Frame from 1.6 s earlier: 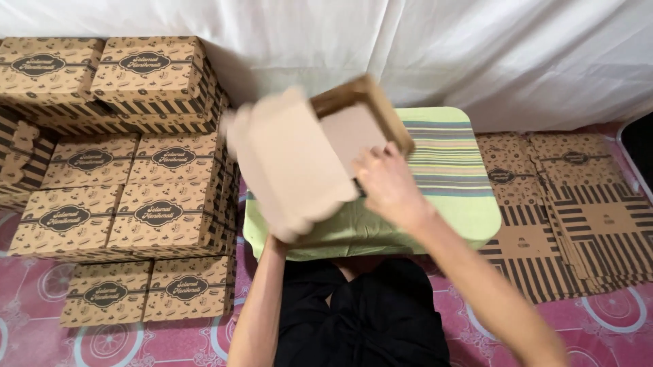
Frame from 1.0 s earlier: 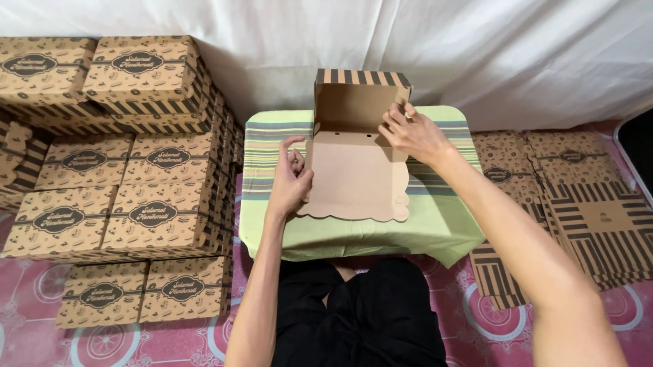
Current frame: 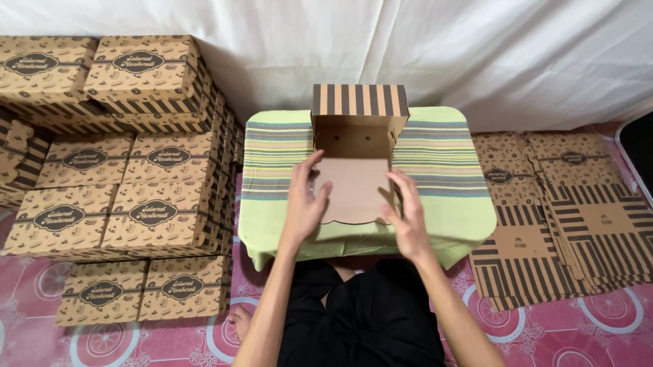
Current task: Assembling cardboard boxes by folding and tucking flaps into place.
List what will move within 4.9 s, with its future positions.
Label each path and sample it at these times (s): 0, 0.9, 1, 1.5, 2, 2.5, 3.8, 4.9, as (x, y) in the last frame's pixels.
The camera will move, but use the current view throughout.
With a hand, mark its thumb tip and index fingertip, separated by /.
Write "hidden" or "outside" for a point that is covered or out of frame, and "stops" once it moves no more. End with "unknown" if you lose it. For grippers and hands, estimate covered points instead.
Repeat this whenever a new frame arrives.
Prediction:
left hand: (330, 184)/(323, 150) (381, 207)/(382, 179) (377, 210)/(382, 177) (378, 209)/(371, 180) (385, 201)/(378, 177) (322, 223)/(331, 200) (310, 197)/(317, 188) (317, 192)/(312, 169)
right hand: (378, 201)/(383, 172) (379, 218)/(381, 177) (374, 222)/(378, 182) (376, 182)/(371, 156) (399, 212)/(397, 179) (388, 220)/(384, 200) (321, 205)/(319, 191) (315, 201)/(317, 189)

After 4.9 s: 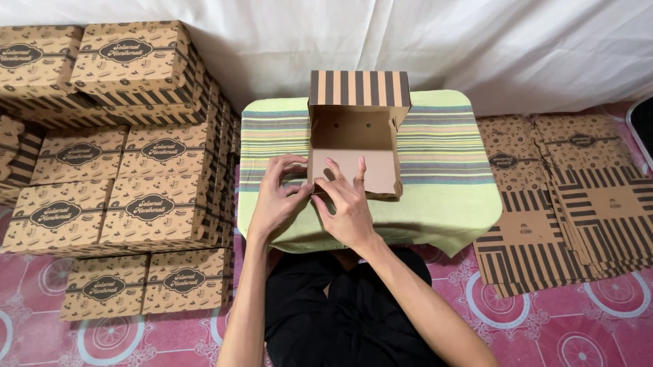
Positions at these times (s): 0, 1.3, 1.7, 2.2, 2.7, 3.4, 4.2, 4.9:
left hand: (313, 186)/(309, 161) (315, 187)/(310, 162) (315, 186)/(309, 161) (315, 186)/(309, 161) (313, 186)/(308, 160) (314, 186)/(313, 169) (306, 188)/(315, 189) (314, 193)/(320, 197)
right hand: (312, 195)/(314, 182) (313, 196)/(315, 184) (314, 195)/(314, 183) (314, 194)/(313, 185) (316, 194)/(313, 187) (314, 186)/(316, 190) (321, 185)/(319, 189) (406, 185)/(403, 170)

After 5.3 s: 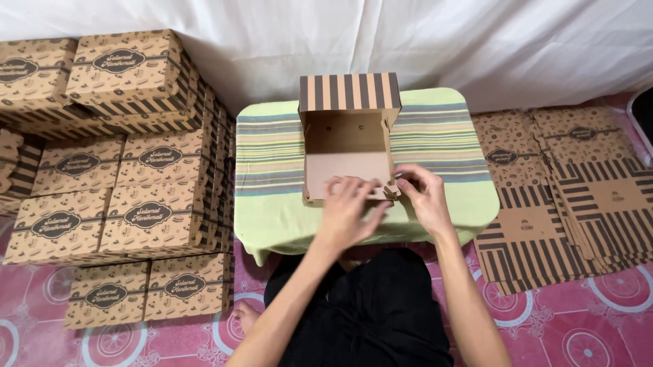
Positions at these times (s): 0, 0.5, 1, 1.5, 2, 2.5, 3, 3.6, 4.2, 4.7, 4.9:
right hand: (395, 182)/(390, 172) (393, 191)/(388, 182) (393, 193)/(390, 182) (393, 192)/(391, 184) (390, 193)/(390, 184) (393, 193)/(390, 183) (393, 195)/(391, 187) stops

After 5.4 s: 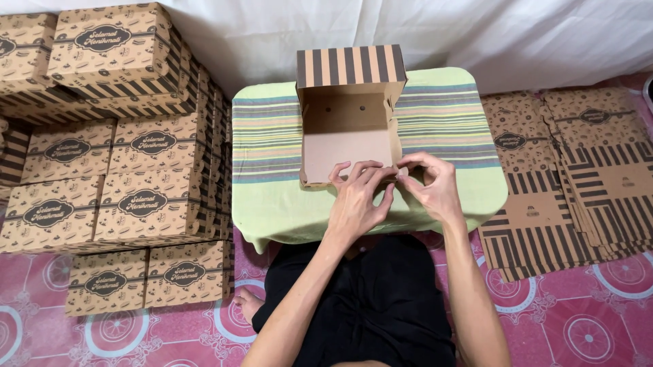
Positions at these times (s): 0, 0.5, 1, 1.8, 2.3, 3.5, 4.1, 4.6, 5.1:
brown printed cardboard box: (350, 117) (351, 117) (348, 119) (352, 117) (350, 118) (354, 132) (366, 123) (382, 122) (357, 105)
left hand: (391, 185)/(397, 172) (392, 187)/(400, 171) (390, 171)/(387, 174) (389, 176)/(387, 177) (387, 174)/(388, 167) (288, 157)/(280, 135) (289, 159)/(291, 136) (305, 177)/(299, 139) (304, 165)/(285, 129)
right hand: (395, 180)/(395, 167) (396, 176)/(399, 162) (393, 177)/(395, 165) (397, 172)/(391, 169) (396, 174)/(394, 172) (419, 169)/(418, 180) (466, 52)/(457, 38) (441, 125)/(468, 89) (415, 62)/outside

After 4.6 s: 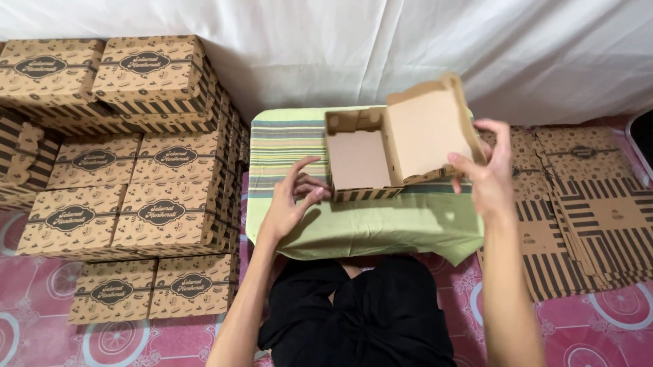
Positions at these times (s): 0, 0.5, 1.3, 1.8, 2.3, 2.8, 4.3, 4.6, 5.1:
brown printed cardboard box: (396, 145) (374, 128) (372, 159) stops
left hand: (324, 190)/(320, 156) (323, 180)/(308, 146) (328, 188)/(320, 158) (321, 188)/(315, 153) (323, 189)/(329, 164) (323, 188)/(327, 166) (324, 197)/(324, 178) (329, 189)/(324, 182) (358, 169)/(355, 156)
right hand: (450, 150)/(474, 121) (427, 95)/(426, 37) (426, 142)/(424, 124) (415, 190)/(412, 160) (413, 197)/(415, 170) (413, 199)/(415, 172) (407, 190)/(407, 179) (402, 157)/(409, 121) (399, 164)/(404, 123)

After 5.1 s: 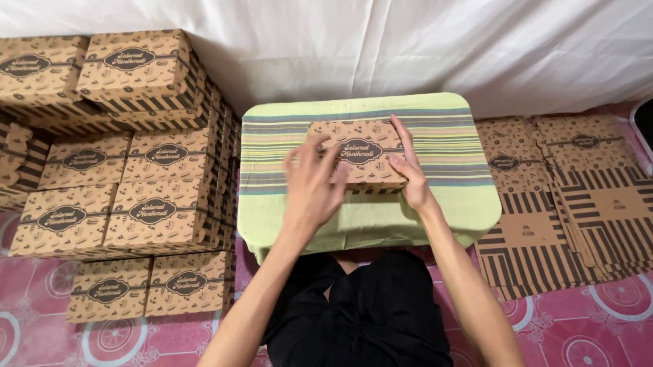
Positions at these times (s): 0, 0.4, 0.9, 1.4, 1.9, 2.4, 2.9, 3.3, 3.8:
brown printed cardboard box: (357, 155) (357, 157) (356, 159) (356, 147) (110, 153) (58, 162) (51, 158) (48, 156) (45, 155)
left hand: (345, 164)/(341, 151) (374, 142)/(363, 119) (326, 132)/(321, 111) (381, 183)/(348, 157) (129, 165)/(90, 167) (51, 161)/(30, 163) (95, 164)/(66, 157) (94, 158)/(65, 152) (91, 154)/(37, 149)
right hand: (386, 157)/(391, 115) (388, 162)/(388, 118) (387, 161)/(384, 133) (394, 153)/(391, 126) (380, 163)/(382, 139) (374, 166)/(376, 144) (374, 166)/(376, 146) (373, 166)/(373, 149) (376, 172)/(380, 158)

